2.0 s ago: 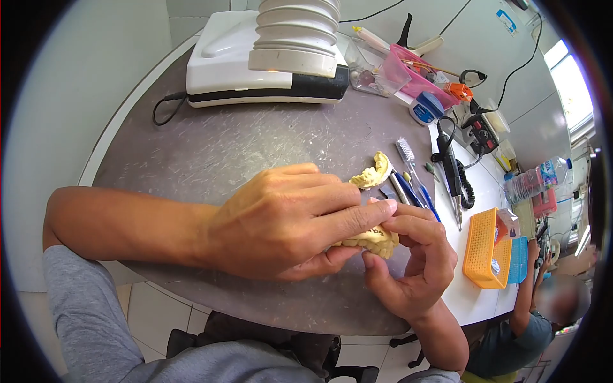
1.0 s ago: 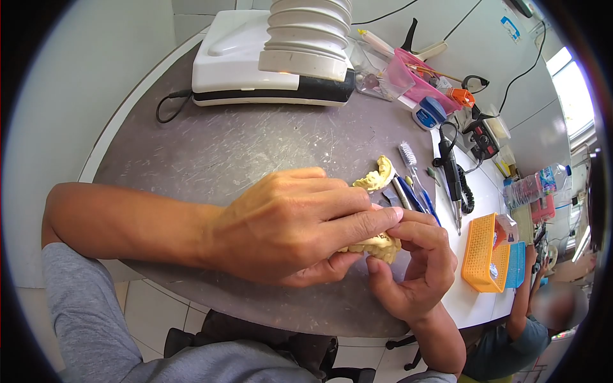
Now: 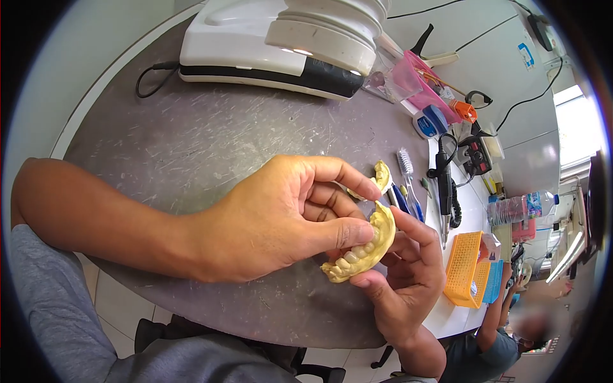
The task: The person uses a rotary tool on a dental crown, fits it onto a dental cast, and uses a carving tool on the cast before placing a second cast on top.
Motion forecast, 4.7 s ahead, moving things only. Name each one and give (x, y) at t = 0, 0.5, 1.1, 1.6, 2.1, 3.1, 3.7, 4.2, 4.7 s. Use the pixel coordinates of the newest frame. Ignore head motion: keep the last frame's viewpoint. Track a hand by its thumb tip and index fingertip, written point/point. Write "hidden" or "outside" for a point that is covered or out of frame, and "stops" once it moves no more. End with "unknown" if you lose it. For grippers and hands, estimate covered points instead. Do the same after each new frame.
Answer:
yellow full-arch dental cast: (369, 249) (365, 254) (365, 254) (367, 253) (364, 255) (368, 252) (362, 260) (366, 253) (369, 250)
left hand: (371, 235)/(378, 199) (373, 238)/(376, 208) (373, 240)/(377, 208) (368, 242)/(375, 204) (364, 243)/(370, 213) (368, 247)/(374, 217) (356, 264)/(367, 228) (367, 251)/(370, 218) (364, 257)/(370, 227)
right hand: (343, 280)/(393, 207) (343, 280)/(385, 213) (341, 280)/(387, 212) (342, 278)/(391, 213) (340, 283)/(387, 210) (341, 277)/(396, 212) (333, 284)/(381, 229) (338, 277)/(392, 213) (342, 274)/(393, 209)

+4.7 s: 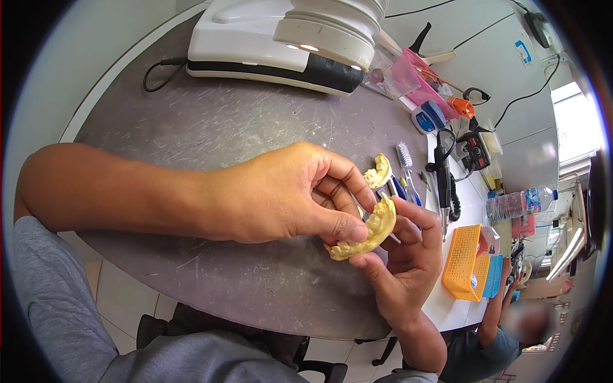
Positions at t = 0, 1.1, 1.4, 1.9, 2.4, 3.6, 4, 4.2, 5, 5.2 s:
yellow full-arch dental cast: (372, 235) (373, 235) (369, 240) (363, 236) (381, 210) (385, 227) (386, 231) (386, 231) (385, 221) (384, 220)
tooth-colored dental crown bridge: (351, 241) (355, 239) (351, 247) (359, 232) (394, 223) hidden hidden hidden hidden hidden
left hand: (367, 240)/(371, 213) (366, 238)/(365, 227) (363, 241)/(356, 235) (367, 227)/(363, 213) (376, 190)/(375, 194) (361, 252)/(385, 216) (360, 255)/(390, 216) (359, 256)/(389, 217) (360, 245)/(385, 210) (361, 244)/(385, 209)
right hand: (345, 259)/(394, 196) (346, 259)/(400, 199) (342, 265)/(392, 204) (344, 256)/(395, 200) (373, 241)/(420, 205) (379, 239)/(397, 204) (379, 239)/(396, 204) (378, 237)/(395, 204) stops

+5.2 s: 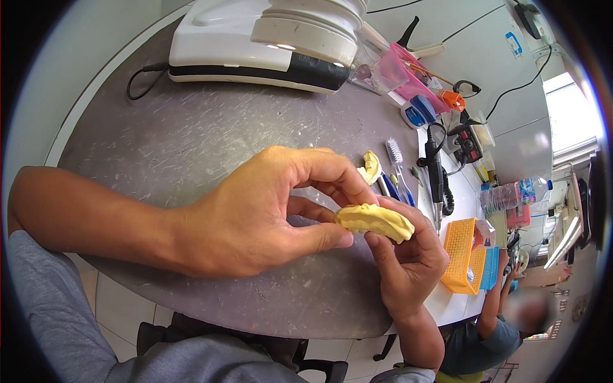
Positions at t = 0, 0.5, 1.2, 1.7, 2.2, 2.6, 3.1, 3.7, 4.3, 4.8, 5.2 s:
yellow full-arch dental cast: (374, 220) (365, 202) (350, 220) (349, 220) (347, 218) (345, 217) (344, 218) (343, 219) (342, 218) (363, 217) (358, 220)
tooth-colored dental crown bridge: hidden hidden (356, 221) (352, 219) (350, 216) (347, 218) (346, 216) hidden hidden (377, 221) (371, 224)
left hand: (350, 246)/(374, 209) (353, 195)/(356, 152) (349, 233)/(339, 220) (344, 231)/(341, 218) (347, 230)/(343, 219) (343, 230)/(338, 219) (342, 230)/(335, 218) (344, 228)/(336, 217) (348, 233)/(341, 219) (337, 234)/(363, 199) (343, 237)/(362, 208)
right hand: (367, 236)/(381, 200) (363, 241)/(384, 196) (350, 248)/(366, 200) (349, 244)/(364, 199) (350, 243)/(364, 200) (350, 243)/(365, 201) (350, 244)/(365, 202) (347, 246)/(361, 202) (345, 243)/(362, 197) (375, 241)/(380, 206) (365, 249)/(382, 215)

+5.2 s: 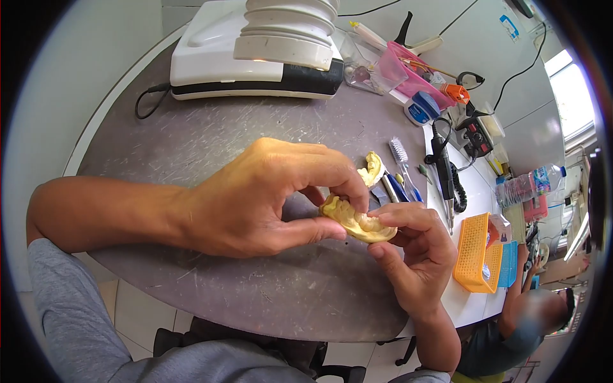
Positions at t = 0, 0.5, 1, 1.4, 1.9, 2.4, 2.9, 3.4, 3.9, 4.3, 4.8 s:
yellow full-arch dental cast: (356, 220) (355, 216) (345, 229) (346, 232) (346, 231) (353, 228) (358, 227) (357, 228) (357, 227) (344, 232) (345, 236)
tooth-colored dental crown bridge: (370, 224) (367, 219) (358, 230) (358, 238) (369, 243) (368, 233) (376, 231) (375, 233) (374, 233) (361, 239) (363, 240)
left hand: (340, 238)/(358, 208) (347, 235)/(356, 198) (344, 256)/(362, 223) (344, 258)/(364, 229) (340, 257)/(364, 222) (342, 248)/(365, 217) (343, 246)/(368, 217) (342, 246)/(364, 218) (344, 249)/(365, 216) (344, 259)/(357, 220) (343, 258)/(360, 227)
right hand: (366, 249)/(382, 214) (365, 252)/(377, 219) (361, 240)/(353, 229) (361, 245)/(354, 230) (354, 259)/(359, 227) (352, 258)/(378, 228) (359, 255)/(388, 227) (357, 256)/(386, 224) (357, 257)/(384, 226) (364, 250)/(365, 227) (358, 254)/(354, 235)

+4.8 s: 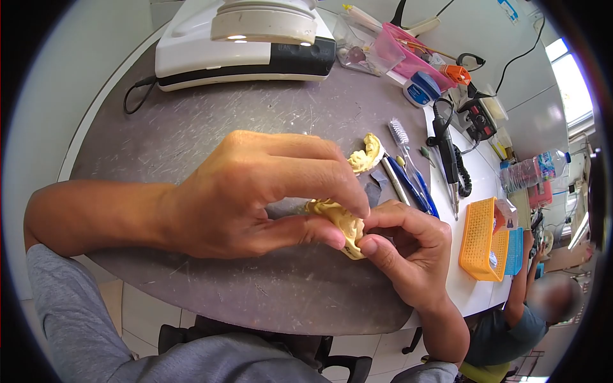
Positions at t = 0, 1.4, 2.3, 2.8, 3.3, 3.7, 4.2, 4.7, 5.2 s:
yellow full-arch dental cast: (342, 224) (340, 227) (302, 227) (315, 263) (312, 284) stops
tooth-colored dental crown bridge: (360, 228) (388, 204) (385, 232) stops
metal carving tool: (397, 184) (397, 184) (475, 276) (363, 379) (326, 367) (326, 363) (323, 360) stops
left hand: (339, 248)/(356, 213) (318, 243)/(328, 220) (280, 247)/(370, 181) (298, 281)/(363, 238) (296, 301)/(361, 264) (298, 299)/(361, 268) (297, 297)/(360, 266) stops
right hand: (356, 243)/(352, 222) (394, 218)/(399, 202) (454, 263)/(467, 261) (345, 374)/(377, 350) (300, 333)/(330, 338) (299, 331)/(327, 335) (296, 332)/(323, 331) (296, 332)/(325, 333) (298, 327)/(322, 331)

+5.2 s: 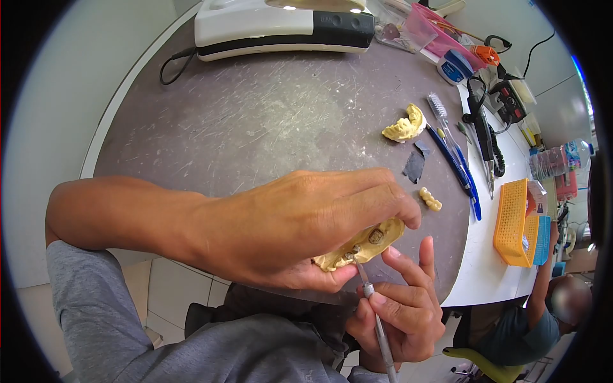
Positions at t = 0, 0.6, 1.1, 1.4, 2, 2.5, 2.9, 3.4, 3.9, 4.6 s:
left hand: (342, 261)/(417, 225) (347, 259)/(412, 220) (343, 261)/(412, 223) (343, 263)/(414, 224) (346, 265)/(414, 227) (345, 264)/(414, 229) (349, 264)/(412, 222) (348, 263)/(410, 216) stops
right hand: (344, 296)/(372, 299) (344, 293)/(373, 294) (343, 298)/(372, 300) (347, 299)/(373, 300) (344, 301)/(371, 298) (343, 298)/(371, 300) (345, 293)/(374, 298) (343, 295)/(374, 297) (357, 295)/(372, 296) (347, 291)/(374, 297)

